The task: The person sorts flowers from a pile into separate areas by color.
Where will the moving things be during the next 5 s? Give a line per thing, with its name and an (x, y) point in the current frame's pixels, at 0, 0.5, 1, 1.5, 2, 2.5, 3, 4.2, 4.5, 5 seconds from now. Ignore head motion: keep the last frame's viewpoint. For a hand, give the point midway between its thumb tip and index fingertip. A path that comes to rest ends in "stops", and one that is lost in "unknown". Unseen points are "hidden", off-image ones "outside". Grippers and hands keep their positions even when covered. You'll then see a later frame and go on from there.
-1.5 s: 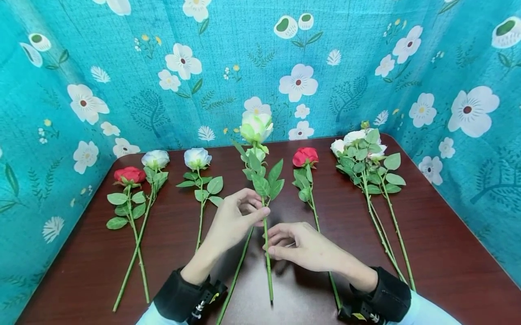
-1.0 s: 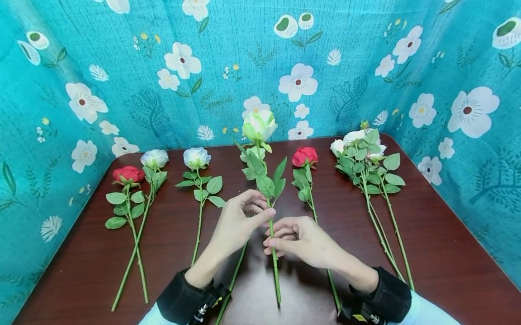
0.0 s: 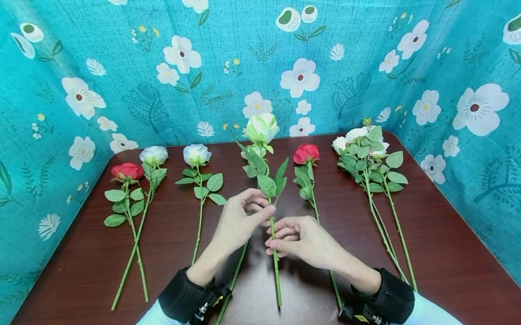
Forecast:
light green rose: (268, 185) (265, 187) (256, 191) (243, 188) (239, 194) (243, 200) (248, 203) stops
left hand: (267, 203) (262, 203) (253, 205) (240, 198) (235, 204) (239, 220) (247, 224) (243, 220) (236, 216) (222, 206)
right hand: (262, 239) (263, 240) (261, 245) (261, 247) (260, 249) (259, 250) (259, 251) (263, 249) (264, 247) (276, 233)

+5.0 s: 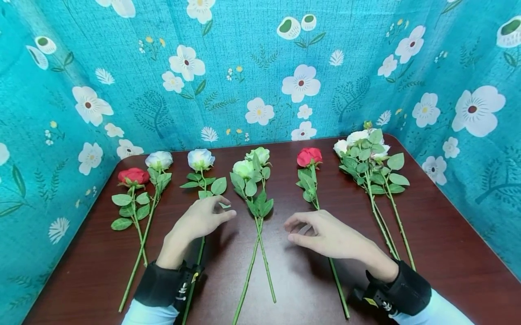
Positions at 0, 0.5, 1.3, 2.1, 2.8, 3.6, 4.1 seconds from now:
red rose: (134, 214) (134, 214) (134, 214) (134, 214) (134, 214) (137, 202) (137, 197)
left hand: (226, 208) (215, 204) (184, 197) (152, 201) (144, 209) (140, 209) (138, 212)
right hand: (279, 233) (293, 216) (298, 208) (297, 212) stops

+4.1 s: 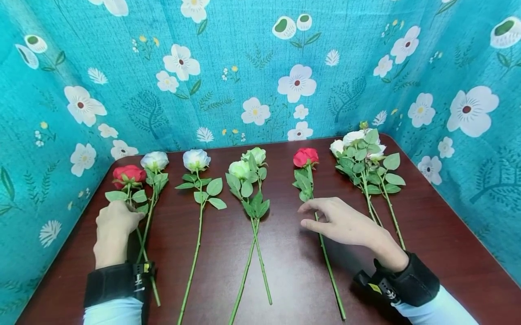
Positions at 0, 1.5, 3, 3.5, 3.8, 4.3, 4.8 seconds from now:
red rose: (131, 209) (128, 197) (135, 195) (149, 195) (164, 196) (196, 198) (223, 205)
left hand: (133, 217) (123, 206) (131, 188) (145, 186) (162, 185) (195, 186) (220, 191)
right hand: (294, 218) (294, 220) (293, 222) (292, 223) (291, 223) (286, 221) (277, 227)

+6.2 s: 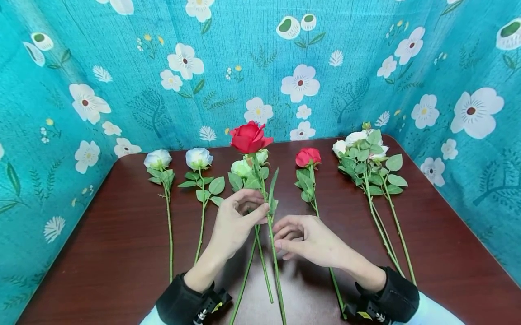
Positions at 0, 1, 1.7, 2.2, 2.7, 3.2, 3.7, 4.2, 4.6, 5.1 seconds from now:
red rose: (267, 206) (274, 211) (288, 202) (300, 196) (313, 195) (320, 196) (317, 202) (313, 202) (309, 203) (308, 202)
left hand: (261, 203) (267, 204) (264, 210) (265, 214) (262, 216) (263, 219) (262, 222) (263, 224) (255, 221) (217, 203)
right hand: (267, 238) (271, 239) (284, 225) (298, 213) (311, 208) (318, 208) (316, 214) (311, 220) stops

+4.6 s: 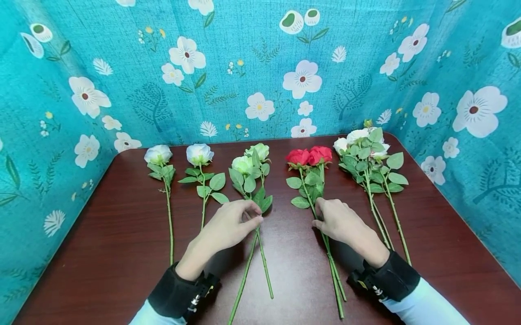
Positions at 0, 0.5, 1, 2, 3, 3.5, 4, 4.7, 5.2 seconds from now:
pale blue rose: (168, 194) (168, 194) (168, 194) (168, 194) (169, 190) (170, 186) (172, 182) (196, 181) (212, 180)
left hand: (256, 217) (218, 199) (181, 191) (168, 203) (167, 197) (165, 189) (169, 187) (191, 182) (207, 183)
right hand: (310, 220) (310, 221) (308, 220) (308, 221) (308, 220) (308, 220) (307, 220) (302, 214) (297, 214)

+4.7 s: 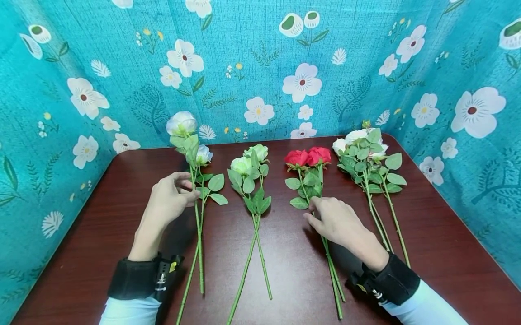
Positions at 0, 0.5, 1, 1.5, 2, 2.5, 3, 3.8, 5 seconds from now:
pale blue rose: (194, 182) (209, 181) (228, 184) (250, 190) (264, 192) (271, 194) (274, 196) (272, 196) (265, 194)
left hand: (190, 183) (206, 184) (224, 187) (246, 195) (259, 199) (267, 201) (271, 203) (270, 200) (260, 197)
right hand: (301, 215) (296, 215) (291, 219) (285, 224) (275, 232) (268, 239) (269, 242) (267, 245) (270, 230)

